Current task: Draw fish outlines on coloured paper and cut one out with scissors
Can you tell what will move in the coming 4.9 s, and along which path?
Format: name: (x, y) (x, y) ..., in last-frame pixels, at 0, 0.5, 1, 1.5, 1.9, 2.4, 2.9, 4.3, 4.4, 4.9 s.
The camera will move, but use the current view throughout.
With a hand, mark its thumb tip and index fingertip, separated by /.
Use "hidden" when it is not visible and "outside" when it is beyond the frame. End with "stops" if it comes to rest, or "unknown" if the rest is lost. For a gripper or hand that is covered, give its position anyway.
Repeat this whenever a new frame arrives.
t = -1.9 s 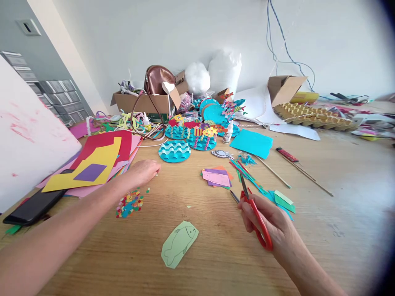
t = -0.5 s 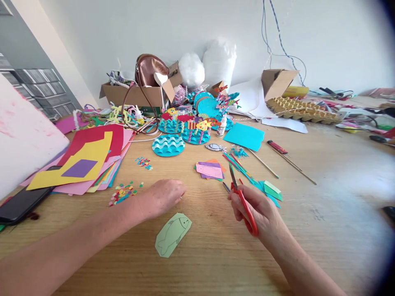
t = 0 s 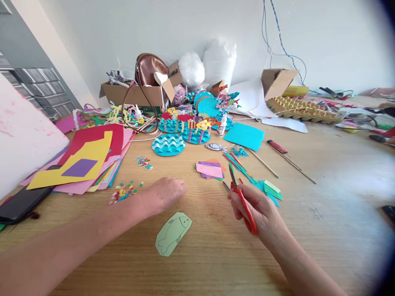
red-handled scissors: (243, 202) (241, 203) (241, 202) (231, 206) (218, 206) (198, 203) (196, 203) (220, 190) (218, 198) (213, 209)
light green paper with fish outline: (173, 234) (173, 234) (173, 234) (179, 230) (178, 226) (176, 226) (179, 225) (176, 189) (171, 185) (175, 169)
left hand: (175, 191)/(177, 198) (150, 167)/(151, 164) (151, 170)/(151, 174) (173, 237)/(178, 221) (173, 227)/(177, 216) (175, 227)/(179, 215) (177, 223)/(183, 217) (195, 190)/(191, 206) (190, 184)/(189, 201) (194, 165)/(199, 178)
right hand: (230, 192)/(236, 209) (228, 194)/(235, 210) (228, 194)/(233, 208) (219, 201)/(228, 214) (205, 218)/(209, 214) (194, 217)/(194, 211) (190, 218)/(192, 211) (202, 192)/(206, 190) (201, 193)/(204, 199) (202, 196)/(208, 214)

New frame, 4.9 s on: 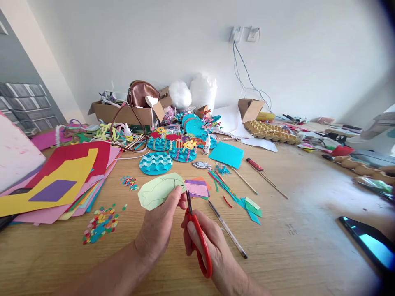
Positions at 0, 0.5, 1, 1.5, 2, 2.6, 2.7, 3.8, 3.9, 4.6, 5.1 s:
light green paper with fish outline: (160, 191) (161, 193) (161, 195) (161, 195) (161, 196) (161, 196) (161, 196) (160, 196) (158, 198) (157, 201) (157, 201)
left hand: (179, 186)/(183, 199) (180, 189)/(181, 195) (181, 191)/(181, 194) (182, 190)/(182, 194) (181, 191)/(180, 193) (179, 191)/(178, 192) (180, 191)/(179, 192) (178, 193)/(180, 197) (177, 194)/(178, 197) (175, 199)/(178, 202) (175, 201)/(178, 202)
right hand: (185, 219)/(192, 238) (183, 218)/(189, 239) (183, 220)/(189, 241) (183, 219)/(189, 239) (183, 220)/(189, 242) (183, 220)/(189, 243) (183, 220)/(189, 242) (183, 219)/(189, 242) (182, 220)/(189, 243) (181, 222)/(186, 246) (182, 223)/(188, 247)

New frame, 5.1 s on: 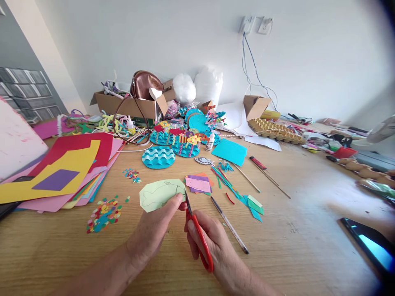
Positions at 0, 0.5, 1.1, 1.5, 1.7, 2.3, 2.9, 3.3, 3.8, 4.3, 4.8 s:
left hand: (179, 195)/(182, 196) (180, 194)/(184, 198) (177, 195)/(182, 199) (175, 196)/(179, 198) (173, 195)/(177, 198) (174, 198)/(177, 203) (172, 199)/(178, 204) (172, 198)/(177, 204) (173, 198)/(178, 207) (174, 199)/(178, 205) (174, 197)/(177, 203)
right hand: (186, 217)/(192, 241) (186, 218)/(191, 241) (183, 221)/(193, 244) (181, 222)/(192, 244) (181, 223)/(191, 247) stops

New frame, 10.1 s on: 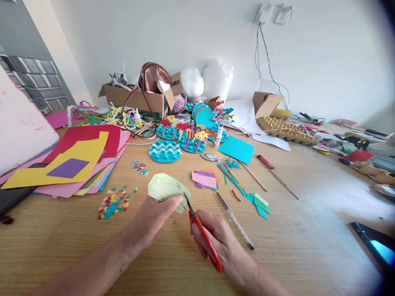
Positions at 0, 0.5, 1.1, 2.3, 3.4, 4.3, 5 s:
light green paper with fish outline: (169, 188) (169, 187) (169, 188) (169, 188) (170, 190) (175, 195) (176, 197)
left hand: (181, 194)/(184, 194) (181, 193)/(183, 194) (181, 192)/(184, 193) (180, 190)/(181, 190) (179, 189)/(178, 195) (184, 193)/(183, 202) (185, 196)/(182, 202)
right hand: (189, 220)/(203, 241) (188, 223)/(204, 241) (188, 221)/(201, 242) (189, 221)/(204, 243) (189, 221)/(203, 241) (190, 220)/(192, 240) (190, 220)/(183, 238)

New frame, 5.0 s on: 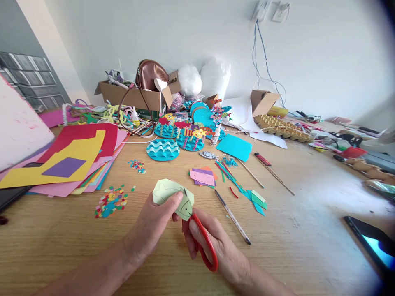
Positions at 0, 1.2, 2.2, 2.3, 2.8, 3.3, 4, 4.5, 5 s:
right hand: (187, 217)/(181, 235) (187, 216)/(191, 238) (187, 215)/(196, 240) (187, 215)/(196, 240) (188, 216)/(196, 241) (188, 217)/(196, 242) (187, 217)/(198, 239) (188, 219)/(197, 243) (189, 219)/(197, 243)

